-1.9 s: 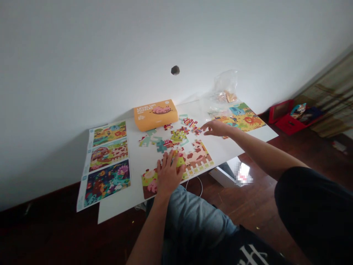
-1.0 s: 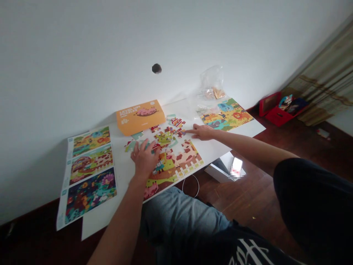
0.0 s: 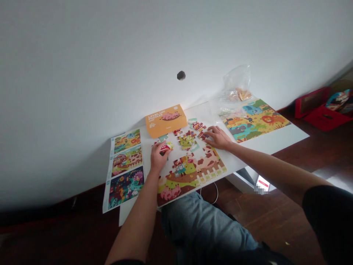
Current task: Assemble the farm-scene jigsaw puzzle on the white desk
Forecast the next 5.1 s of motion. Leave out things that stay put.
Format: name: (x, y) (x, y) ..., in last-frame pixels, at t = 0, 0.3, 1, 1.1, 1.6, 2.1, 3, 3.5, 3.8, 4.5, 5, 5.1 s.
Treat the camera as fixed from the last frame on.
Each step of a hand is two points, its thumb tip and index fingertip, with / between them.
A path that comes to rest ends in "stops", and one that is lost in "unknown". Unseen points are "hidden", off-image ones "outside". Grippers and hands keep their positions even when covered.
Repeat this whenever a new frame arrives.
red and green barn puzzle piece: (165, 149) (152, 148) (156, 150) stops
left hand: (168, 150)/(165, 142) (153, 148)/(149, 142) (187, 149)/(187, 140) (184, 149)/(185, 140) (192, 146)/(194, 140) (179, 139)/(178, 135) (197, 134)/(199, 127) (184, 146)/(186, 138) (183, 151)/(183, 142) (176, 147)/(176, 141) (185, 180)/(183, 165) (185, 180)/(182, 164)

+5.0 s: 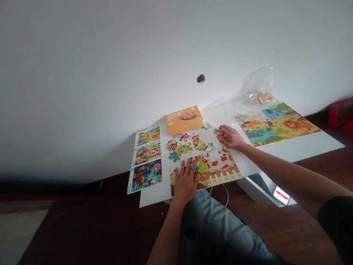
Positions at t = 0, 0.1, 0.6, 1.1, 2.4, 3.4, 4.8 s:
light green puzzle piece: (201, 145) (201, 145) (206, 136) (212, 147) (202, 152) hidden (200, 150)
right hand: (220, 139)/(217, 132) (215, 140)/(213, 135) (207, 138)/(207, 134) (215, 146)/(207, 144) (199, 147)/(198, 147) (191, 166)/(193, 151) (227, 160)/(228, 149)

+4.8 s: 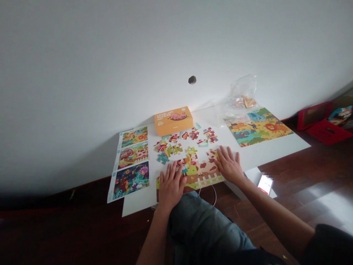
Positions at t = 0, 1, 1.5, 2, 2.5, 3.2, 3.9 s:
red and green barn puzzle piece: (162, 146) (161, 147) (159, 149) (154, 151) hidden hidden hidden
left hand: (183, 178)/(182, 164) (170, 157)/(166, 147) (165, 157)/(163, 154) (156, 152)/(151, 149) (168, 141)/(170, 135) (167, 146)/(165, 140) (170, 152)/(172, 143)

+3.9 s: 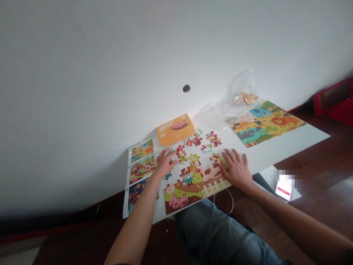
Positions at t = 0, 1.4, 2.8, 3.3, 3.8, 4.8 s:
left hand: (176, 161)/(177, 152) (172, 159)/(171, 153) (167, 180)/(164, 173) (162, 180)/(162, 173) (198, 177)/(200, 167) (219, 173)/(210, 161)
right hand: (222, 164)/(223, 154) (221, 164)/(222, 154) (225, 164)/(224, 153) (212, 132)/(213, 134) (218, 125)/(216, 124) (210, 142)/(207, 137)

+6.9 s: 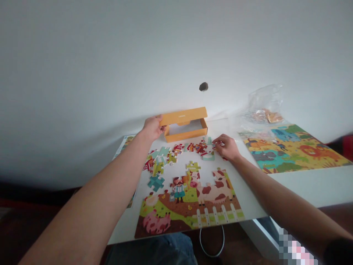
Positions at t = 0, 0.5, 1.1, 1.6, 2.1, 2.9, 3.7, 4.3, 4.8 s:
red and white striped puzzle piece: (218, 144) (217, 146) (218, 145) (216, 142) (211, 149) hidden hidden hidden hidden
left hand: (164, 116)/(163, 116) (170, 135)/(165, 129) (209, 202)/(204, 179) (209, 202)/(204, 179) (211, 202)/(204, 180) (211, 202)/(205, 180) (151, 155)/(153, 152) (167, 166)/(173, 161) (165, 164)/(168, 160)
right hand: (217, 145)/(213, 143) (222, 141)/(217, 140) (217, 148)/(219, 142) (215, 144)/(217, 142) (210, 150)/(209, 147) (206, 159)/(199, 149) (207, 155)/(202, 150) stops

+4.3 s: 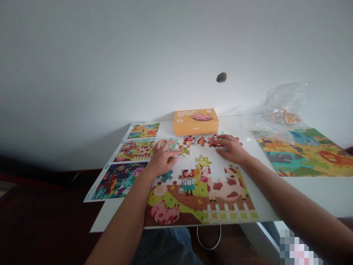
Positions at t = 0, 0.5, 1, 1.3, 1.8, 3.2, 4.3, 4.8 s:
left hand: (176, 158)/(182, 153) (173, 155)/(176, 152) (158, 148)/(163, 148) (168, 159)/(167, 152) (159, 153)/(155, 144) (158, 151)/(161, 144) (176, 160)/(175, 153) (176, 161)/(177, 151)

